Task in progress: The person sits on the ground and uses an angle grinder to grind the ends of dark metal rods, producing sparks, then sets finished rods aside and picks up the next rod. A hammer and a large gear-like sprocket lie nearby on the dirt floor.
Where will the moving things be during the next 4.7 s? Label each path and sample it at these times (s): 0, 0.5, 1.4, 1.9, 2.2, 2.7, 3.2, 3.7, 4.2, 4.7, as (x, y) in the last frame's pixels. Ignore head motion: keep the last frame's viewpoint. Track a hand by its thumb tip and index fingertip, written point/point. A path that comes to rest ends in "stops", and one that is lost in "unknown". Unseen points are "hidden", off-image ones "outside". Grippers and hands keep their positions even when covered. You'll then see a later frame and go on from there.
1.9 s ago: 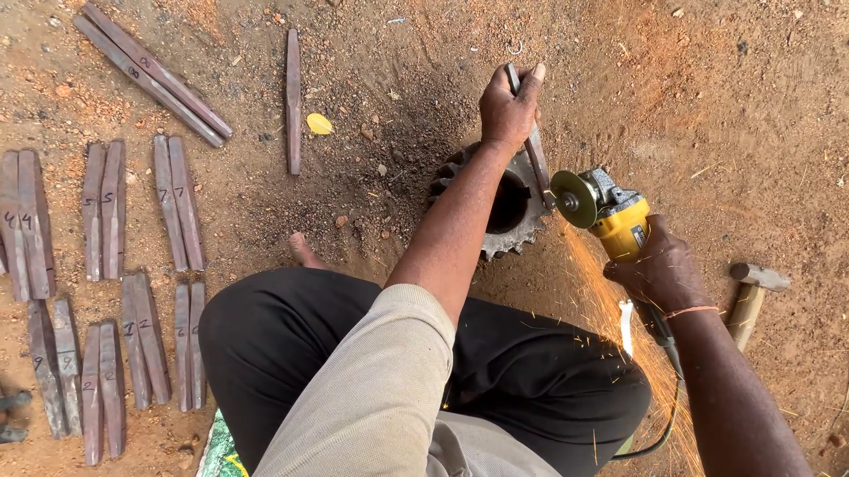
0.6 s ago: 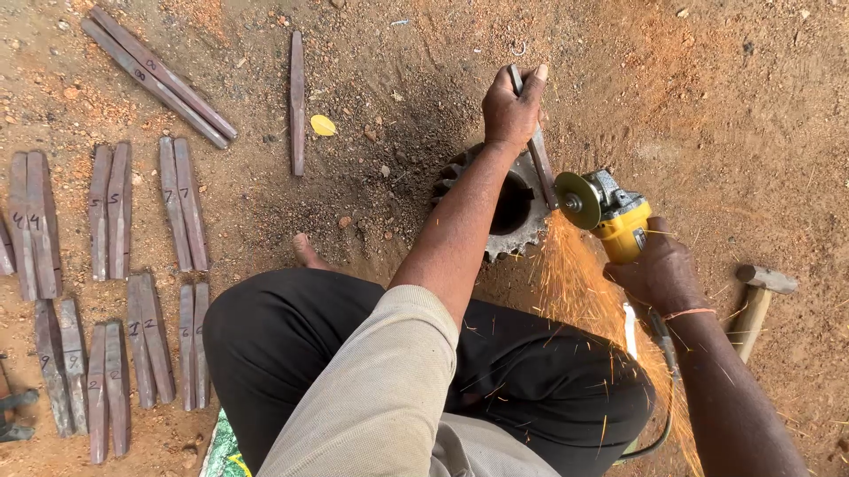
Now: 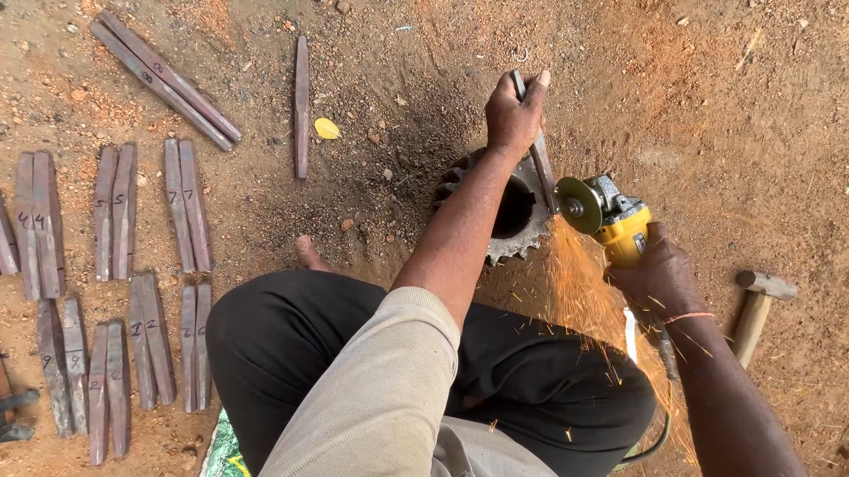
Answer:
yellow angle grinder: (626, 236) (624, 236) (651, 238) (708, 251) (739, 251) (762, 256) (761, 269) (640, 256) (611, 257) (609, 258)
dark tapered metal rod: (536, 142) (536, 141) (538, 138) (529, 123) (458, 124) (226, 129) (475, 125) (513, 160) stops
left hand: (547, 77)/(537, 86) (546, 76)/(537, 83) (547, 72)/(538, 83) (520, 60)/(527, 77) (423, 64)/(429, 67) (72, 57)/(77, 52) (437, 26)/(449, 57) (496, 89)/(495, 117) (498, 83)/(497, 112) (509, 84)/(507, 111)
right hand: (606, 277)/(648, 231) (605, 275)/(648, 230) (622, 273)/(664, 243) (670, 268)/(719, 244) (696, 269)/(754, 243) (704, 274)/(765, 254) (708, 290)/(761, 274) (617, 285)/(661, 247) (589, 283)/(626, 250) (586, 285)/(625, 252)

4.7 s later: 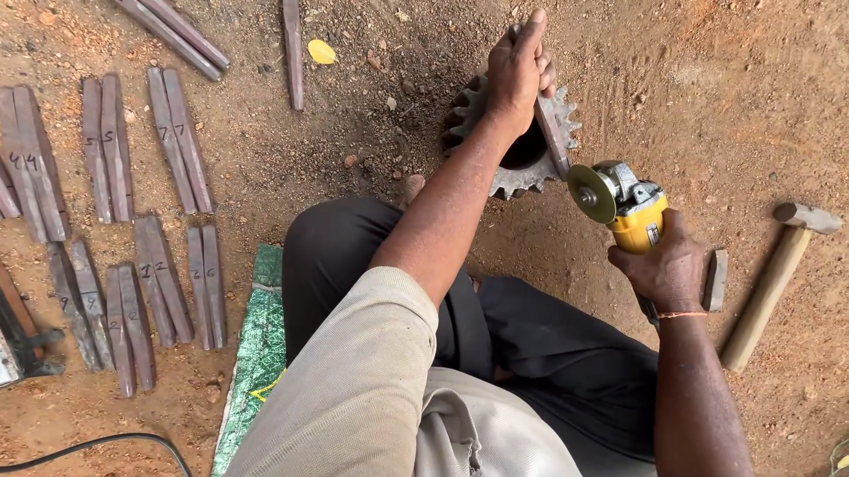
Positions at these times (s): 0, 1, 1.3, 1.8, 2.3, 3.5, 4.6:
yellow angle grinder: (639, 225) (642, 226) (645, 224) (640, 222) (646, 227) (649, 222) (654, 211)
dark tapered metal rod: (543, 106) (545, 112) (548, 112) (549, 111) (548, 110) (555, 108) (560, 105)
left hand: (539, 19)/(535, 54) (541, 26)/(537, 60) (546, 25)/(541, 60) (550, 23)/(543, 62) (553, 20)/(544, 58) (563, 18)/(553, 56) (571, 12)/(559, 51)
right hand: (611, 253)/(658, 218) (614, 255)/(659, 223) (617, 255)/(667, 217) (617, 257)/(659, 221) (619, 258)/(669, 222) (619, 254)/(669, 219) (625, 246)/(677, 204)

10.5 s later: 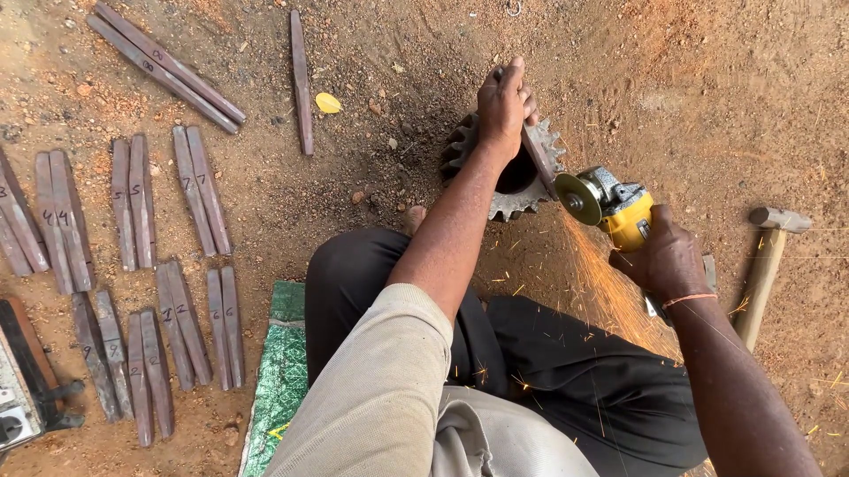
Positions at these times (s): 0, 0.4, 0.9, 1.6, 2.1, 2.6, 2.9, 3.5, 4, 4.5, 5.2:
yellow angle grinder: (627, 221) (628, 218) (628, 217) (624, 219) (626, 216) (625, 215) (623, 215) (626, 212) (624, 217) (622, 215) (698, 241)
dark tapered metal rod: (528, 135) (530, 139) (529, 134) (528, 139) (529, 136) (529, 134) (527, 136) (530, 128) (530, 135) (530, 131) (505, 134)
left hand: (521, 61)/(518, 85) (522, 66)/(520, 88) (521, 59)/(517, 83) (519, 65)/(520, 84) (520, 60)/(519, 83) (519, 57)/(518, 80) (518, 59)/(518, 83) (522, 52)/(519, 75) (524, 61)/(521, 82) (524, 54)/(522, 75) (474, 55)/(473, 81)
right hand: (613, 259)/(647, 221) (614, 258)/(648, 216) (613, 256)/(650, 212) (608, 258)/(645, 215) (608, 257)/(649, 212) (608, 255)/(645, 212) (608, 254)/(645, 213) (608, 251)/(643, 210) (606, 254)/(640, 212) (603, 252)/(639, 213) (654, 257)/(698, 220)

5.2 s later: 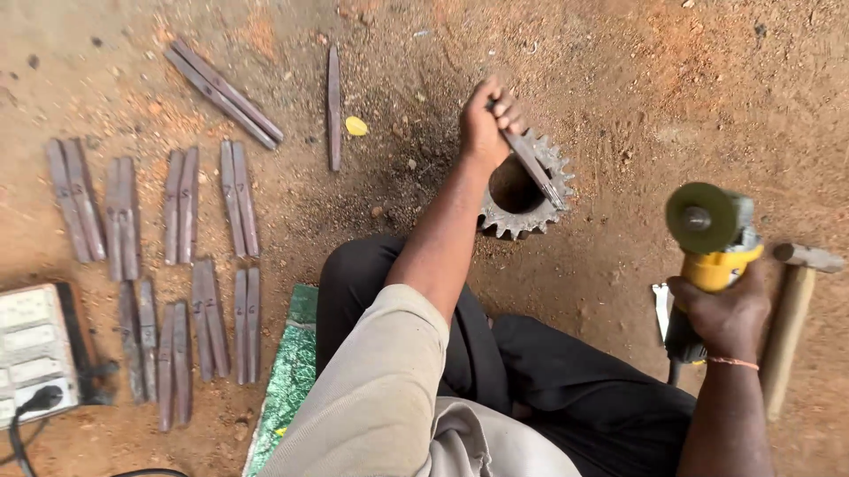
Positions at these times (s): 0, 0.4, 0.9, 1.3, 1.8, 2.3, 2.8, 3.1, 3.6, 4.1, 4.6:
yellow angle grinder: (712, 270) (738, 271) (752, 261) (716, 263) (690, 265) (684, 262) (678, 261) (663, 257) (617, 244) stops
dark tapered metal rod: (523, 152) (477, 148) (485, 155) (487, 154) (495, 152) (497, 149) (499, 152) (510, 159) (527, 147) (533, 144) (534, 145)
left hand: (498, 77)/(495, 101) (431, 91)/(447, 104) (457, 85)/(472, 98) (489, 76)/(498, 98) (493, 77)/(501, 97) (501, 74)/(509, 95) (506, 72)/(511, 95) (504, 67)/(510, 93) (528, 60)/(523, 93) (536, 61)/(535, 88) (537, 61)/(536, 84)
right hand: (666, 284)/(714, 249) (692, 278)/(729, 262) (704, 269)/(756, 255) (673, 275)/(720, 255) (653, 276)/(698, 255) (648, 279)/(692, 256) (643, 280)/(691, 255) (631, 275)/(672, 243) (597, 274)/(637, 237) stops

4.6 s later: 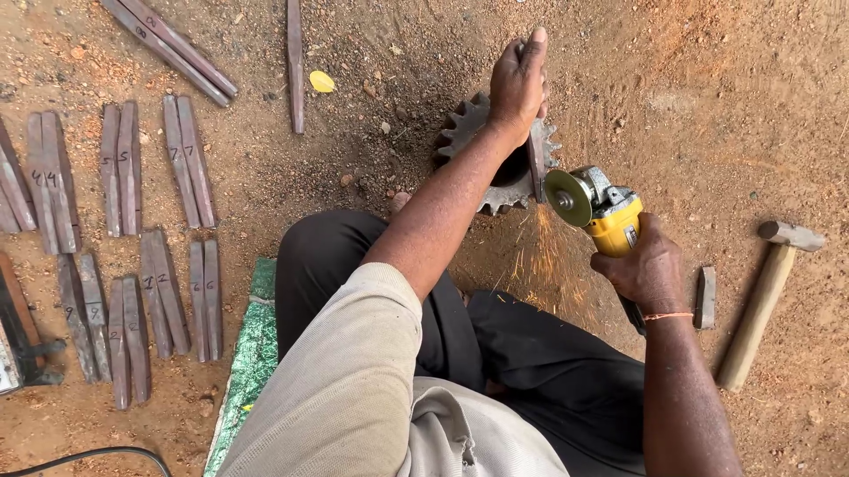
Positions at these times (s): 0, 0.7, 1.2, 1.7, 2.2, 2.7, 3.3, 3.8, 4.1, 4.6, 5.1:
dark tapered metal rod: (535, 127) (534, 128) (534, 130) (528, 134) (522, 138) (533, 122) stops
left hand: (539, 36)/(538, 61) (541, 37)/(537, 64) (538, 39)/(537, 67) (531, 41)/(529, 70) (522, 47)/(521, 75) (539, 27)/(535, 60) stops
right hand: (593, 262)/(636, 222) (589, 264)/(634, 227) (588, 265)/(630, 229) (586, 262)/(622, 232) (584, 268)/(614, 230) (588, 254)/(629, 226) (584, 256)/(626, 224) (584, 258)/(626, 227) stops

